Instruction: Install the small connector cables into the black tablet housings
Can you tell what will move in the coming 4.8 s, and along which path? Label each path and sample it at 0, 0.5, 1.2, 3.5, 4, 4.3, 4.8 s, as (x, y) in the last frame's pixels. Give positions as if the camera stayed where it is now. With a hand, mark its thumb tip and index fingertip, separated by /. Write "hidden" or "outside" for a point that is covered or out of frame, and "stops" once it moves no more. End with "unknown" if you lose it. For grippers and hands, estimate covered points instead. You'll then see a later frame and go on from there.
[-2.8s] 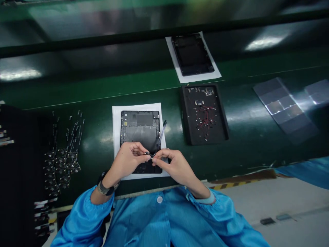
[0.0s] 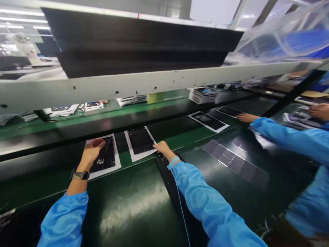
black tablet housing on white sheet: (102, 154) (71, 176) stops
black tablet housing on white sheet: (141, 140) (135, 144) (123, 234) (131, 226) stops
tiny red-wired connector: hidden hidden hidden hidden (180, 190) (183, 191) (145, 216)
left hand: (105, 141)/(103, 141) (83, 224)/(84, 217) outside outside unknown
right hand: (153, 145)/(155, 145) (144, 144)/(146, 145) outside/(151, 246) (184, 193)/(185, 191) (180, 191)/(181, 191) (183, 190)/(184, 191) (144, 218)/(149, 220)

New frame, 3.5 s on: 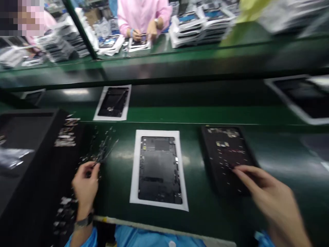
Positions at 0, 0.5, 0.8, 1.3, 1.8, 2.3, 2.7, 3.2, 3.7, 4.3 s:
black flex cable with small circuit board: (103, 156) (122, 166) (136, 174) (164, 189) (158, 194) (156, 195) (156, 196) (156, 196) (152, 141) (157, 150)
tiny red-wired connector: hidden (230, 166) (237, 169) (177, 168) (170, 176) (168, 178) (168, 178) (168, 181) hidden hidden
right hand: (235, 171)/(235, 170) (231, 167)/(229, 167) (239, 168)/(237, 170) (177, 169)/(179, 172) (170, 180)/(172, 182) (169, 179)/(170, 182) (168, 179)/(170, 182) (167, 182)/(169, 186) (175, 181)/(176, 181) (171, 179)/(168, 182)

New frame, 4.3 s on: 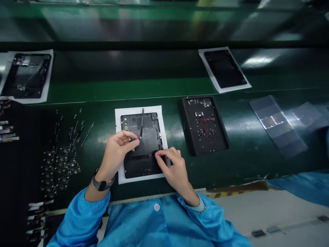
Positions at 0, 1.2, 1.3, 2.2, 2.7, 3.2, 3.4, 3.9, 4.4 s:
black tablet housing on white sheet: (142, 145) (142, 145) (142, 145) (142, 145) (142, 145) (142, 145) (142, 145) (139, 140) (111, 71)
black flex cable with small circuit board: (141, 128) (161, 150) (157, 146) (157, 148) (156, 148) (157, 148) (146, 147) (89, 84) (89, 84)
left hand: (141, 141)/(137, 138) (156, 158)/(156, 163) (154, 154)/(153, 155) (155, 159)/(153, 159) (154, 160)/(153, 160) (155, 160)/(153, 160) (146, 155)/(146, 157) (128, 105)/(127, 107) (112, 34)/(110, 42)
right hand: (158, 154)/(155, 157) (160, 159)/(158, 164) (161, 160)/(159, 164) (156, 163)/(158, 167) (155, 163)/(156, 166) (156, 162)/(157, 165) (158, 158)/(153, 151) (179, 147)/(175, 147) (182, 141)/(175, 142)

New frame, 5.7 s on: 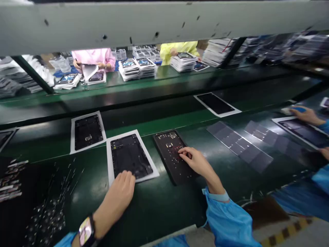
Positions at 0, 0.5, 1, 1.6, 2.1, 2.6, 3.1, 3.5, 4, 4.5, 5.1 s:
black tablet housing on white sheet: (131, 157) (128, 185) stops
black flex cable with small circuit board: hidden hidden hidden (65, 187) (131, 201) (126, 205) (128, 211) stops
tiny red-wired connector: hidden hidden hidden (180, 155) (160, 162) (174, 153) (138, 186) (137, 189) stops
left hand: (125, 184)/(132, 183) (97, 218)/(100, 215) (51, 208)/(51, 203) (56, 200)/(54, 197) (124, 186)/(125, 183) (127, 182)/(128, 180) (132, 186)/(135, 185) (135, 189)/(138, 188) stops
right hand: (180, 154)/(178, 154) (171, 160)/(174, 163) (176, 156)/(181, 155) (179, 151)/(184, 151) (158, 161)/(161, 163) (172, 152)/(175, 153) (136, 187)/(141, 189) (137, 191)/(139, 193) stops

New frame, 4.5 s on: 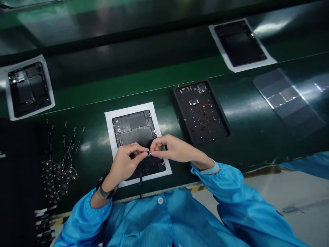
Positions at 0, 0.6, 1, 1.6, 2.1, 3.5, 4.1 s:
black flex cable with small circuit board: (141, 175) (142, 174) (145, 173) (147, 170) (121, 130) (154, 144) (153, 141)
left hand: (147, 152)/(151, 152) (148, 152)/(151, 151) (148, 152)/(150, 152) (144, 152)/(144, 149) (111, 137)/(107, 133) (152, 158)/(146, 156) (150, 158)/(145, 156)
right hand: (151, 155)/(152, 156) (152, 155)/(154, 157) (152, 153)/(153, 156) (155, 152)/(153, 148) (150, 154)/(149, 157) (152, 159)/(153, 165) (153, 159)/(152, 164)

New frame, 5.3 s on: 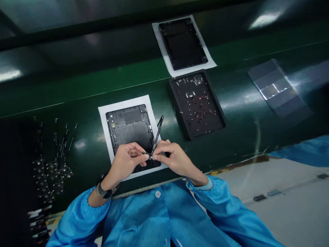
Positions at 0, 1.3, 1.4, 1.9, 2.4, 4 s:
black tablet housing on white sheet: (132, 139) (89, 76) (86, 77) (74, 79) stops
black tablet housing on white sheet: (183, 44) (183, 44) (183, 44) (170, 34) (162, 42) (138, 144)
black flex cable with small circuit board: (156, 139) (66, 49) stops
left hand: (151, 157)/(145, 155) (62, 25)/(58, 28) (59, 12)/(53, 15) (162, 75)/(163, 71) (153, 71)/(155, 73) (63, 174)/(63, 167)
right hand: (149, 154)/(153, 160) (205, 82)/(198, 88) (211, 81)/(204, 87) (213, 92)/(210, 96) (205, 96)/(202, 100) (187, 109)/(186, 106)

